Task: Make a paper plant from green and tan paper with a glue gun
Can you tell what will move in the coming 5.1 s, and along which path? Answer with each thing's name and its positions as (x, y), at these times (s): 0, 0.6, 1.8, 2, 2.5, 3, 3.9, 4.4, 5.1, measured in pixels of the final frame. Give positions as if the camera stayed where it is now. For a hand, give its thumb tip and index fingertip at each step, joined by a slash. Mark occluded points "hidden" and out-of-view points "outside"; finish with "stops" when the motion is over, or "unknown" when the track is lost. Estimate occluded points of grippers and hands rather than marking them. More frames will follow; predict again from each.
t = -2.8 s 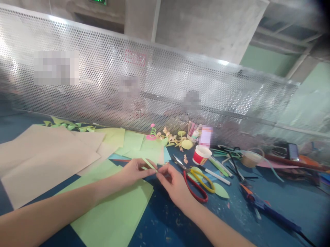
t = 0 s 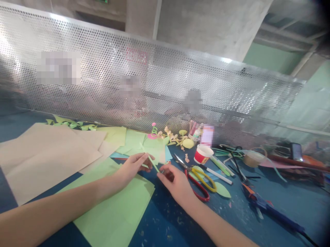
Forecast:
rolled green paper stem: (151, 161) (152, 160) (153, 162) (155, 167) (153, 167) (165, 161) (162, 155) (153, 156) (152, 161)
left hand: (149, 154)/(154, 161) (152, 158)/(155, 162) (151, 156)/(154, 162) (150, 155)/(152, 162) (150, 157)/(154, 156) (149, 155)/(154, 156) (153, 161)/(156, 161) (155, 167)/(159, 165) (150, 158)/(154, 159)
right hand: (160, 174)/(160, 173) (161, 174)/(161, 179) (160, 176)/(161, 180) (160, 175)/(159, 180) (161, 172)/(156, 180) (161, 172)/(161, 174) (164, 170)/(161, 168) (161, 173)/(158, 171) (161, 173)/(158, 177)

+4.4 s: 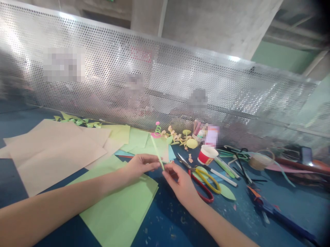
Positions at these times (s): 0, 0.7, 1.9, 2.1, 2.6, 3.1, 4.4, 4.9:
rolled green paper stem: (158, 154) (157, 159) (155, 156) (152, 154) (154, 152) (157, 152) (149, 141) (152, 144)
red and yellow scissors: (202, 179) (202, 179) (213, 163) (201, 159) (188, 170) (187, 170) stops
left hand: (160, 165)/(163, 163) (155, 156)/(158, 157) (156, 148)/(159, 154) (155, 146)/(157, 151) (160, 150)/(160, 155) (161, 153)/(162, 157) (149, 140)/(147, 142) (154, 144)/(152, 146)
right hand: (166, 172)/(163, 170) (165, 172)/(162, 175) (201, 159)/(204, 167) (197, 158)/(191, 166) (179, 169)/(185, 178) (176, 171)/(186, 178) (179, 164)/(176, 176) (177, 163)/(177, 176)

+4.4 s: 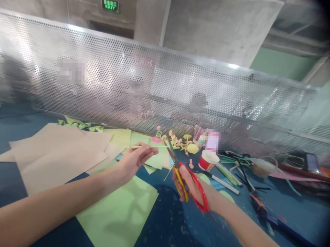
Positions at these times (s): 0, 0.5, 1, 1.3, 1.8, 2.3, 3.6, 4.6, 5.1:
rolled green paper stem: (150, 147) (152, 150) (155, 152) (155, 152) (159, 162) (162, 170) (161, 184) (162, 186) (164, 186)
left hand: (150, 145)/(148, 147) (154, 150)/(152, 152) (156, 151)/(154, 154) (155, 152)/(155, 154) (161, 165)/(162, 163) (163, 169)/(163, 175) (160, 162)/(159, 166) (159, 162)/(158, 167) (162, 169)/(164, 170)

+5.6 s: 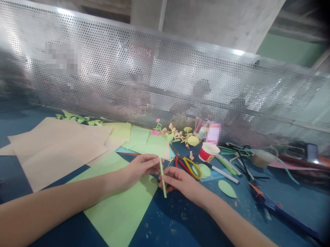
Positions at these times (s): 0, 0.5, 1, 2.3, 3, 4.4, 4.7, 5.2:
rolled green paper stem: (163, 177) (163, 176) (163, 178) (158, 183) (163, 176) (172, 165) stops
left hand: (161, 159)/(164, 167) (163, 163)/(164, 168) (163, 164)/(165, 168) (168, 167)/(170, 177) (169, 171)/(172, 178) (169, 176)/(170, 181) (168, 172)/(171, 177) (168, 175)/(169, 177)
right hand: (163, 177)/(163, 180) (164, 175)/(159, 178) (162, 178)/(164, 179) (170, 162)/(169, 165) (168, 164)/(170, 171) (167, 168)/(167, 173) (167, 166)/(168, 173) (169, 166)/(170, 172)

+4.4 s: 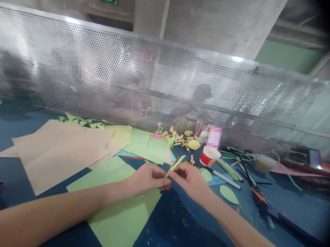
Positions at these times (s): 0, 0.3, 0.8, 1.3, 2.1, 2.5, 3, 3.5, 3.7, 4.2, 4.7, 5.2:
rolled green paper stem: (173, 169) (172, 167) (173, 169) (177, 175) (239, 181) (241, 177) (232, 176) (211, 166) (183, 170) (181, 168) (181, 172) (179, 174)
green paper leaf cutout: (229, 195) (229, 195) (229, 195) (229, 195) (229, 195) (229, 195) (229, 195) (197, 176) (171, 182) (171, 182) (169, 182) (169, 184)
left hand: (171, 180)/(172, 185) (170, 177)/(173, 182) (169, 180)/(170, 181) (173, 184)/(172, 189) (176, 187)/(175, 193) (175, 187)/(174, 194) (175, 187)/(174, 194) (169, 180)/(168, 186) (168, 177)/(169, 179) (173, 205)/(175, 197) (170, 186)/(168, 194) (166, 179)/(163, 189)
right hand: (169, 172)/(169, 178) (169, 171)/(170, 177) (170, 170)/(171, 176) (178, 176)/(177, 179) (241, 186)/(241, 180) (234, 177)/(244, 184) (232, 189)/(228, 186) (203, 177)/(203, 175) (178, 178)/(178, 176) (178, 165)/(176, 173) (175, 176)/(173, 181) (173, 177)/(171, 183)

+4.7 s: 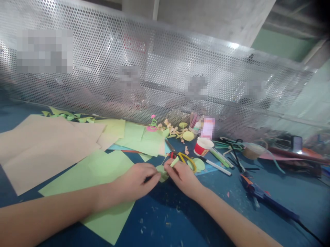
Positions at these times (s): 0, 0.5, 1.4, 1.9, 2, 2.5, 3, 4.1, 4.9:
rolled green paper stem: (173, 163) (172, 165) (169, 163) (163, 162) (161, 162) (158, 160) stops
blue glue gun: (265, 198) (265, 198) (265, 198) (265, 198) (265, 198) hidden hidden (183, 171) (182, 171)
left hand: (162, 177)/(160, 185) (158, 171)/(156, 181) (162, 175)/(159, 176) (160, 172)/(160, 176) (159, 171)/(159, 174) (156, 165)/(155, 170) (155, 164)/(152, 170) stops
right hand: (167, 167)/(165, 172) (165, 169)/(163, 175) (162, 168)/(156, 157) (252, 181)/(249, 179) (272, 190)/(270, 186) unknown

